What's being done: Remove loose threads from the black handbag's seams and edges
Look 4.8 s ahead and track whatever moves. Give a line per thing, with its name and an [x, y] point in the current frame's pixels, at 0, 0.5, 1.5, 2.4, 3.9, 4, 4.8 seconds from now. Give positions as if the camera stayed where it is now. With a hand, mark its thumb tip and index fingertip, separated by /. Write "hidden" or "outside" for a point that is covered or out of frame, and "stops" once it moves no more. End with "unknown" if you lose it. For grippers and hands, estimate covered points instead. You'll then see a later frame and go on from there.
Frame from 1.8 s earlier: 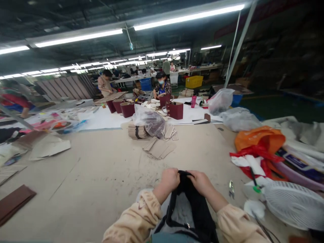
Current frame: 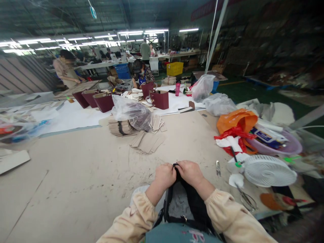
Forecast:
black handbag: [184, 191] [185, 191] [186, 190] [187, 191] [180, 183] [181, 179] [182, 176]
left hand: [173, 169]/[172, 170] [173, 168]/[172, 170] [175, 165]/[175, 166] [175, 165]/[175, 167] [175, 158]/[172, 161] [176, 156]/[172, 158] [176, 152]/[176, 153]
right hand: [177, 166]/[176, 165] [178, 168]/[176, 162] [180, 166]/[177, 164] [181, 169]/[179, 161] [185, 160]/[186, 158] [185, 158]/[186, 155] [184, 154]/[184, 153]

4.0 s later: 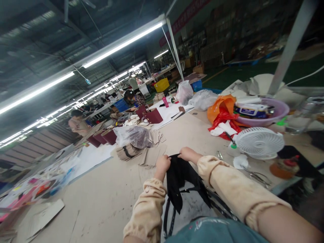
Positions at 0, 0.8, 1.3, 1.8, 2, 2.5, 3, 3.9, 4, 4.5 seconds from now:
black handbag: [181, 178] [182, 174] [179, 174] [181, 174] [181, 174] [183, 179] [186, 183] [188, 186] stops
left hand: [170, 159]/[169, 161] [170, 155]/[171, 156] [169, 157]/[168, 157] [168, 156]/[168, 157] [168, 157]/[168, 159] [170, 162]/[168, 167] [171, 168]/[170, 172] [172, 170]/[172, 171] [171, 170]/[172, 171] [172, 167]/[174, 167]
right hand: [178, 157]/[179, 155] [177, 155]/[179, 153] [177, 154]/[179, 153] [176, 154]/[179, 154] [177, 155]/[179, 155] [178, 159]/[181, 161] [180, 165]/[181, 163] [180, 163]/[185, 165] [180, 163]/[185, 165] [179, 165]/[181, 163]

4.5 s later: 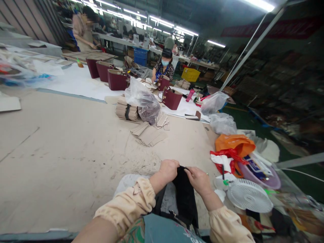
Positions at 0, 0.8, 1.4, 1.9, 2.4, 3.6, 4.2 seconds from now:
right hand: [186, 170]/[186, 168] [184, 169]/[182, 167] [187, 172]/[187, 166] [189, 172]/[186, 171] [180, 168]/[177, 167] [190, 174]/[192, 178] [191, 187]/[195, 196]

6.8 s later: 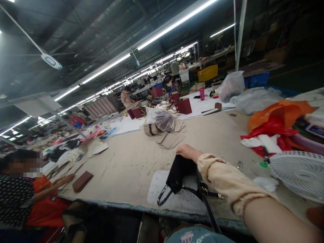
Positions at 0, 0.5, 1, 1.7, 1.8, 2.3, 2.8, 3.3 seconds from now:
black handbag: [183, 175] [184, 173] [184, 171] [190, 170] [190, 170] [188, 171] [189, 170] [188, 172]

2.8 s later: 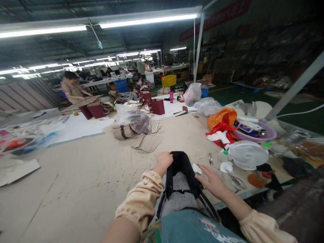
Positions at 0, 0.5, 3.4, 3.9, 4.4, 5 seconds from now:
black handbag: [182, 172] [181, 175] [175, 170] [175, 163] [175, 155] [177, 170]
left hand: [172, 155]/[169, 157] [171, 155]/[169, 158] [174, 184]/[173, 184] unknown
right hand: [196, 176]/[196, 166] [173, 154]/[176, 155] unknown

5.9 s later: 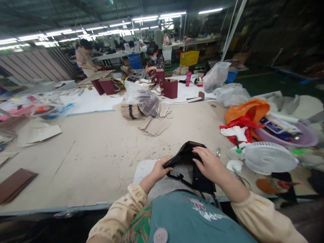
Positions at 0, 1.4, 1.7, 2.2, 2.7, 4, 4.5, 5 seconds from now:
left hand: [171, 169]/[173, 160] [166, 168]/[167, 164] [166, 167]/[166, 163] [166, 168]/[166, 163] [166, 167]/[168, 163] [166, 164]/[168, 163] [169, 165]/[171, 161] [168, 162]/[170, 162]
right hand: [197, 159]/[193, 152] [176, 160]/[176, 158] [177, 162]/[177, 163] [174, 163]/[175, 160] [175, 160]/[176, 161] [174, 157]/[175, 159] stops

